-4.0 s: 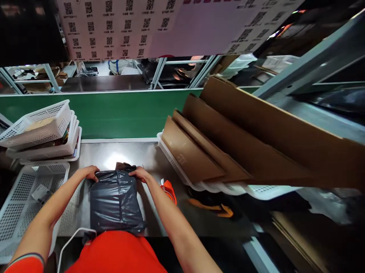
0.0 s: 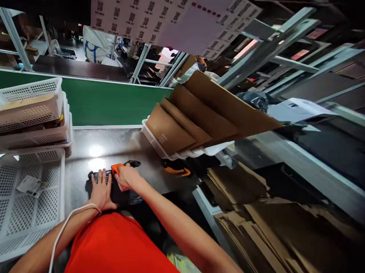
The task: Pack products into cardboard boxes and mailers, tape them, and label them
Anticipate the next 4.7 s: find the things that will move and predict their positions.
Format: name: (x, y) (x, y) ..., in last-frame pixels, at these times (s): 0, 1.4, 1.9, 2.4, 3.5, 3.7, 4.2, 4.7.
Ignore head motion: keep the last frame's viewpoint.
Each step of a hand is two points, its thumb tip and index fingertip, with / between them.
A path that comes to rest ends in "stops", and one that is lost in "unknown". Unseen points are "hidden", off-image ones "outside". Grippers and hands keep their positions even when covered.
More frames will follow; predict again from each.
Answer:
black plastic mailer package: (114, 190) (117, 172) (112, 153) (106, 140) (101, 133) (98, 124) (100, 123) (102, 122)
orange tape dispenser: hidden (130, 179) (121, 152) (113, 144) (120, 149) (118, 140) (114, 133) (122, 137)
left hand: (117, 203)/(110, 174) (114, 168)/(106, 158) (102, 166)/(101, 147) (98, 148)/(95, 136) (95, 125)/(92, 122) (91, 119)/(88, 114) (94, 119)/(89, 114) (97, 130)/(94, 115)

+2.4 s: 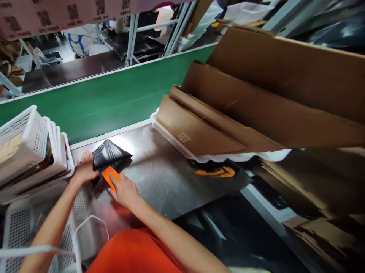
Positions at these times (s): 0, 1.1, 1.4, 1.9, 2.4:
black plastic mailer package: (108, 160) (100, 153) (95, 143) (97, 140) (99, 139)
orange tape dispenser: (111, 178) (126, 173) (120, 163) (114, 154) (122, 160)
left hand: (100, 174)/(95, 158) (89, 149)/(87, 143) (84, 142)/(81, 135) (87, 140)/(81, 134) (95, 151)/(87, 135)
right hand: (109, 189)/(110, 173) (125, 186)/(118, 174) (117, 177)/(111, 166) (112, 167)/(107, 160) (118, 164)/(119, 164)

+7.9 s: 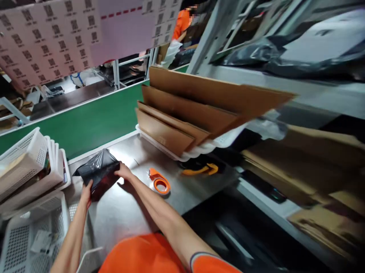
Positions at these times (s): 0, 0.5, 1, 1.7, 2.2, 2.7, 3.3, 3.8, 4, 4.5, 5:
black plastic mailer package: (99, 172) (109, 195) (117, 204) (119, 208) (119, 208) (119, 208) (122, 212) (121, 206) (121, 205) (118, 202) (113, 200)
orange tape dispenser: (160, 182) (160, 182) (159, 185) (111, 168) (126, 165) (135, 176) (167, 219) (165, 230) (161, 262) (131, 194) (154, 234)
left hand: (93, 179)/(91, 177) (97, 215)/(92, 210) (100, 201)/(97, 201) (99, 173)/(103, 176) unknown

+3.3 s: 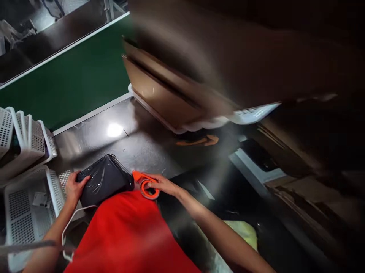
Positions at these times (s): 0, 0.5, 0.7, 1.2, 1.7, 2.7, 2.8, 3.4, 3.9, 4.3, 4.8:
black plastic mailer package: (106, 180) (103, 177) (102, 177) (98, 175) (95, 172) (108, 171) (109, 171) (101, 170) (93, 146) (97, 142) (96, 162)
orange tape dispenser: (147, 185) (143, 194) (135, 215) (116, 165) (132, 197) (126, 213) (119, 205) (135, 223) (153, 194) (153, 175) (147, 171)
left hand: (86, 175)/(80, 172) (105, 194)/(105, 170) (105, 192)/(100, 168) (101, 198)/(91, 174) (98, 195)/(100, 175) (123, 176)/(120, 158) (123, 175)/(120, 158) (108, 185)/(107, 158) (89, 136)/(86, 127) (91, 155)/(87, 129) (86, 169)/(86, 167)
right hand: (148, 186)/(140, 175) (144, 198)/(137, 184) (138, 214)/(134, 197) (118, 165)/(114, 161) (128, 191)/(125, 182) (128, 211)/(124, 196) (120, 205)/(118, 193) (134, 220)/(128, 214) (157, 192)/(150, 187) (155, 173)/(151, 169) (150, 171)/(148, 168)

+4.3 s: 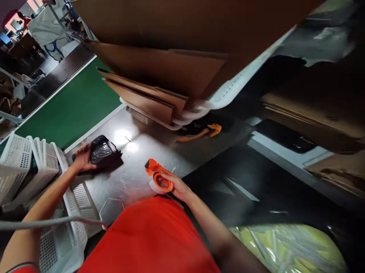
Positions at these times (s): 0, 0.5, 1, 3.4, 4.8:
black plastic mailer package: (102, 153) (104, 173) (102, 175) (102, 199) (110, 190)
orange tape dispenser: (159, 177) (153, 174) (153, 192) hidden (108, 189)
left hand: (98, 166)/(91, 143) (95, 180)/(96, 179) (118, 189)/(107, 172) (95, 182)/(104, 184) (95, 172)/(100, 173)
right hand: (159, 174)/(156, 171) (155, 173)/(154, 171) (153, 191)/(155, 186) unknown

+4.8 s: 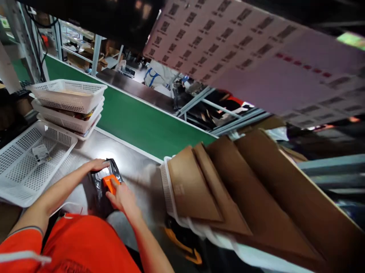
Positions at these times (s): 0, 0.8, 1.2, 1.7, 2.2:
black plastic mailer package: (106, 186) (116, 177) (112, 159) (110, 146) (113, 142)
orange tape dispenser: (111, 186) (126, 190) (115, 153) (119, 192) (114, 165)
left hand: (107, 161)/(104, 163) (110, 152)/(109, 155) (108, 174)/(107, 148) (102, 133)/(101, 130) (110, 129)/(105, 125)
right hand: (109, 195)/(113, 181) (123, 199)/(125, 184) (114, 158)/(117, 153) (118, 201)/(119, 187) (112, 173)/(115, 162)

